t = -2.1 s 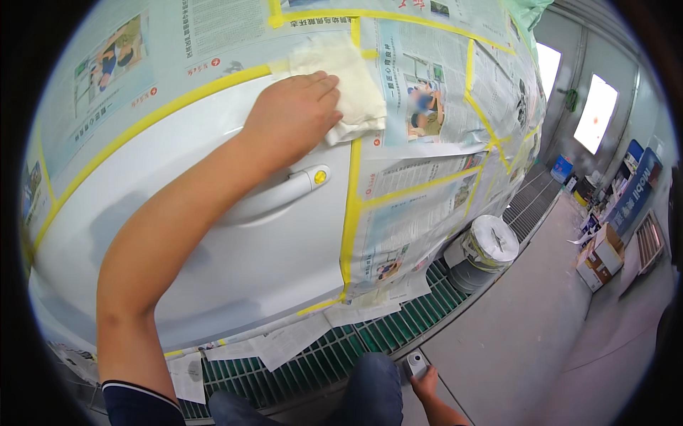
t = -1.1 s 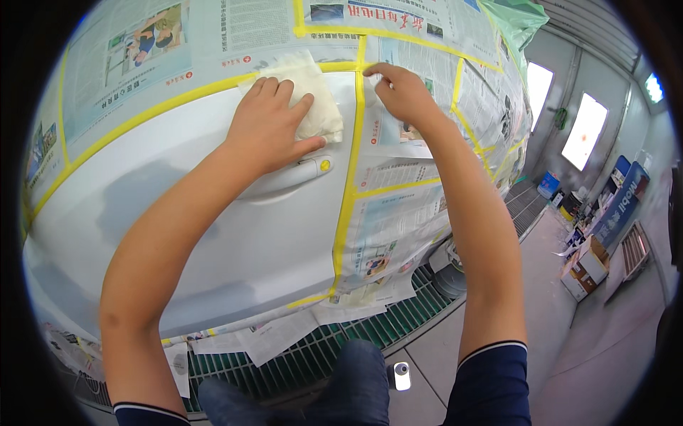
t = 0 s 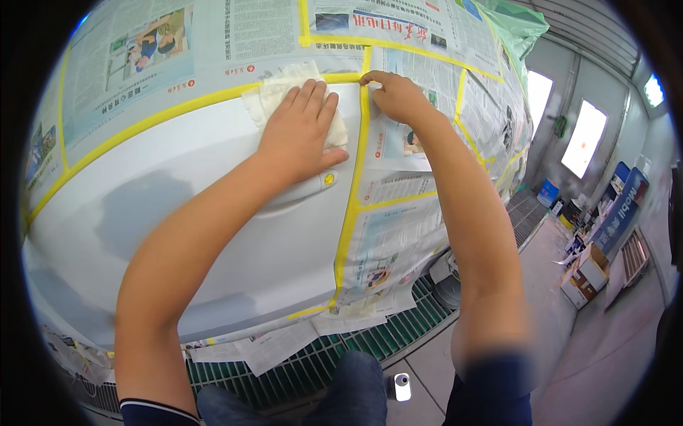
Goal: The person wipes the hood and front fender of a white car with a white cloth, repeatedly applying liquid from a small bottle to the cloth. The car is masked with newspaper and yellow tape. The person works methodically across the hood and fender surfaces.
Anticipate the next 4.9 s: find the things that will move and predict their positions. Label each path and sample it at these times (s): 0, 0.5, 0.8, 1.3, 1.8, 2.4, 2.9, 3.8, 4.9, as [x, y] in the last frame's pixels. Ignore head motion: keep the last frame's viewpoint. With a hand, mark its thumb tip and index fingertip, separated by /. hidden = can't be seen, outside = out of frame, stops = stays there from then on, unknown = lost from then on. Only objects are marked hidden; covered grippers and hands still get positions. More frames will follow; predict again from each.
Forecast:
white wiping cloth: [296, 106] [344, 108] [256, 115] [80, 204] [47, 247] [45, 243] [42, 241] [43, 244] [120, 178]
left hand: [339, 149]/[327, 98] [369, 137]/[364, 91] [292, 149]/[282, 100] [108, 204]/[84, 174] [50, 223]/[38, 220] [49, 226]/[38, 222] [42, 221]/[39, 220] [45, 235]/[36, 225] [153, 199]/[128, 157]
right hand: [382, 95]/[366, 85] [389, 176]/[386, 155] [376, 289]/[373, 277] [370, 339]/[371, 333] [374, 355]/[376, 349] [376, 362]/[377, 357] [368, 361]/[370, 355] [370, 363]/[373, 356] [356, 358]/[361, 340]

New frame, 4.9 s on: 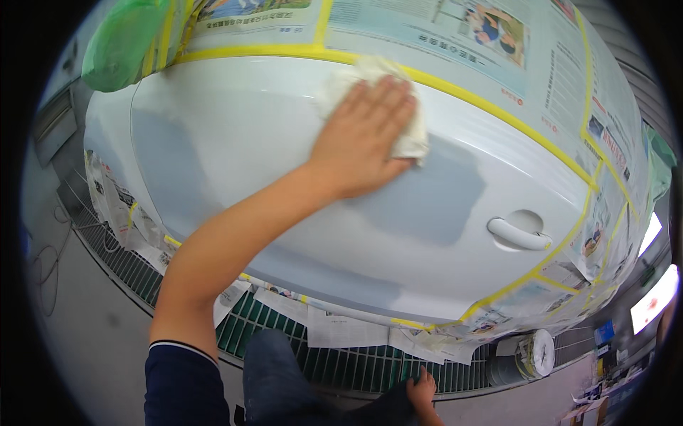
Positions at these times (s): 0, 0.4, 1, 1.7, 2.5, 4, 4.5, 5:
white wiping cloth: [380, 109] [546, 192] [455, 150] [139, 144] [427, 190] [494, 226] [521, 230] [476, 219]
left hand: [406, 158]/[411, 100] [545, 229]/[563, 195] [471, 196]/[485, 148] [142, 138]/[127, 136] [427, 236]/[454, 201] [475, 245]/[509, 230] [509, 254]/[536, 241] [453, 241]/[477, 237]
right hand: [409, 381]/[422, 369] [401, 379]/[412, 369] [405, 377]/[415, 371] [415, 388]/[425, 384] [404, 382]/[411, 378] stops

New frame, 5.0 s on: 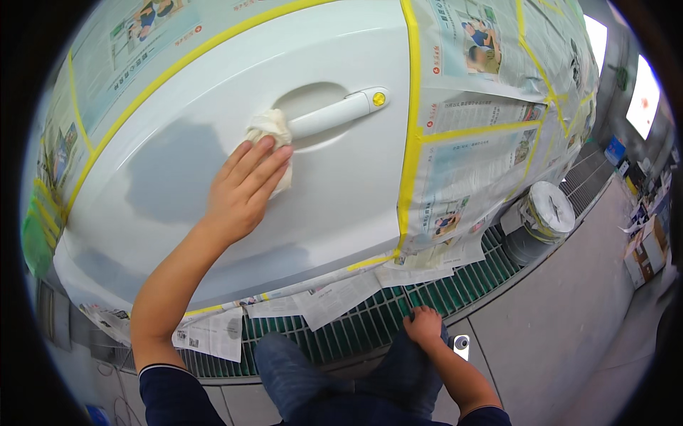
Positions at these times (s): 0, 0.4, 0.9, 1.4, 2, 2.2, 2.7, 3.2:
white wiping cloth: [268, 145] [322, 159] [302, 167] [244, 114] [401, 112] [338, 150] [142, 216] [106, 279]
left hand: [263, 182]/[281, 161] [332, 199]/[344, 156] [314, 220]/[322, 167] [280, 177]/[266, 107] [405, 188]/[415, 133] [347, 202]/[355, 159] [167, 225]/[140, 210] [110, 279]/[100, 278]
right hand: [407, 318]/[415, 315] [407, 317]/[414, 315] [408, 318]/[415, 315] [410, 319]/[417, 315] [407, 316]/[413, 313] [407, 316]/[414, 311] [421, 313]/[426, 306] [433, 320]/[440, 313]

